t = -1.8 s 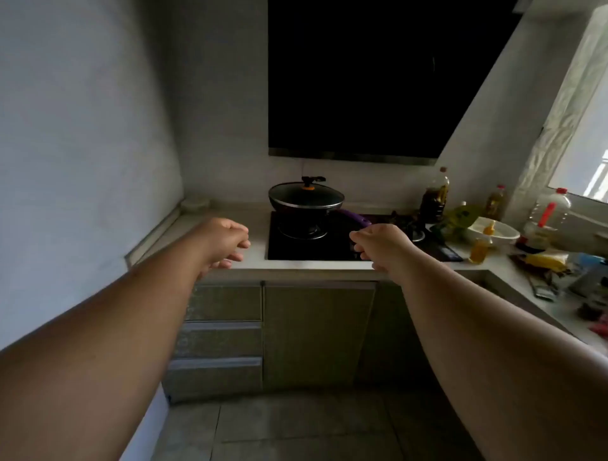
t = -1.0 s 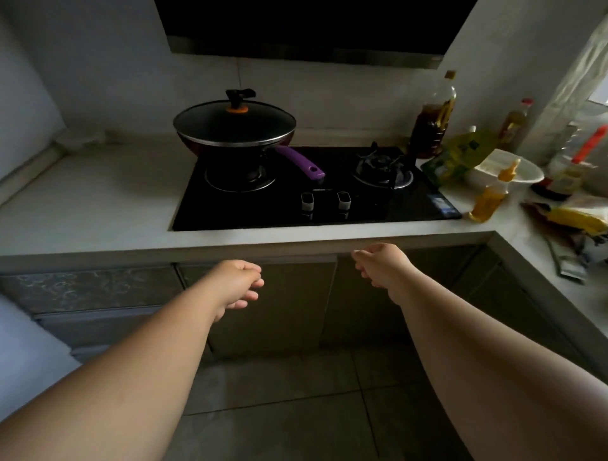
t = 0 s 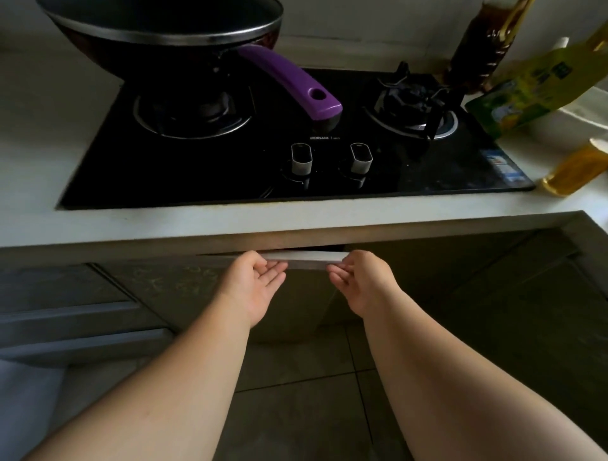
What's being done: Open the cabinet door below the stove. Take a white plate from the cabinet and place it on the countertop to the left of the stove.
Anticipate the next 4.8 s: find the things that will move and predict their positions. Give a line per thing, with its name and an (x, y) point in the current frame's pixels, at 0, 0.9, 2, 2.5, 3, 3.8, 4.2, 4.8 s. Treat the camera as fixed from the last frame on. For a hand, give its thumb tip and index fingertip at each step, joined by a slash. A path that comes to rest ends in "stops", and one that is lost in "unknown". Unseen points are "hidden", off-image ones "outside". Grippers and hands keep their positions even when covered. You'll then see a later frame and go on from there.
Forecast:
olive-green cabinet door: (266, 300) (196, 371) (72, 441) (54, 368) stops
white plate with dark rim: hidden (248, 299) (248, 299) (248, 299) (248, 299) (254, 294) (253, 305) (232, 335)
left hand: (268, 266)/(273, 257) (190, 452)/(192, 451) outside (186, 377)/(191, 366) (223, 338)/(224, 335) (219, 332)/(219, 328) (216, 330)/(215, 326) (195, 359)/(203, 343)
right hand: (339, 262)/(337, 260) outside outside (270, 340)/(273, 346) (273, 324)/(273, 325) (264, 312)/(265, 305) (267, 317)/(266, 323) (278, 339)/(275, 335)

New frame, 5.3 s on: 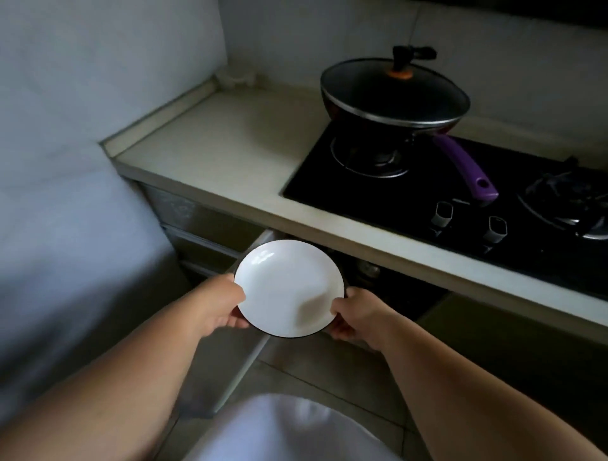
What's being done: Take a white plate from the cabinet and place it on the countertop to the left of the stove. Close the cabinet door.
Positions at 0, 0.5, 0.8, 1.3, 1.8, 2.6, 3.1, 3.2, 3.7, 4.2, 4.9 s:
olive-green cabinet door: (226, 354) (226, 354) (226, 354) (226, 354) (226, 354) (212, 344) (316, 338) (326, 333) (347, 314) (344, 295) (302, 276)
white plate with dark rim: (289, 288) (253, 182) (244, 153) stops
left hand: (242, 296)/(255, 284) (201, 186)/(214, 179) (201, 158)/(212, 146) (205, 155)/(215, 143) (195, 175)/(202, 172) (201, 335)/(198, 333) (334, 342)/(335, 340) (355, 334)/(354, 328) (327, 307)/(327, 298) (296, 290)/(298, 283) (221, 191)/(231, 189)
right hand: (334, 307)/(331, 303) (301, 198)/(296, 199) (285, 171)/(280, 173) (271, 168)/(267, 168) (269, 183)/(267, 186) (292, 333)/(282, 339) (373, 385)/(363, 394) (386, 386)/(376, 389) (403, 336)/(402, 337) (398, 284)/(407, 291) (316, 214)/(312, 217)

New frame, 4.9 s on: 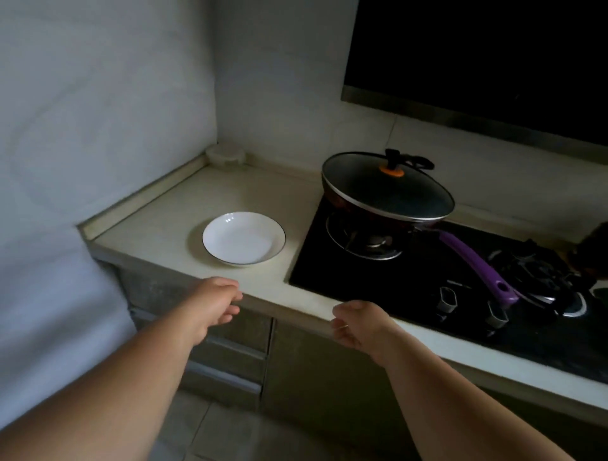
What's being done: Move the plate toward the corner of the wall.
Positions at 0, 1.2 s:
white plate with dark rim: (243, 238) (243, 217)
left hand: (232, 288)/(240, 283) (206, 208)/(215, 214)
right hand: (336, 312)/(334, 317) (277, 236)/(274, 233)

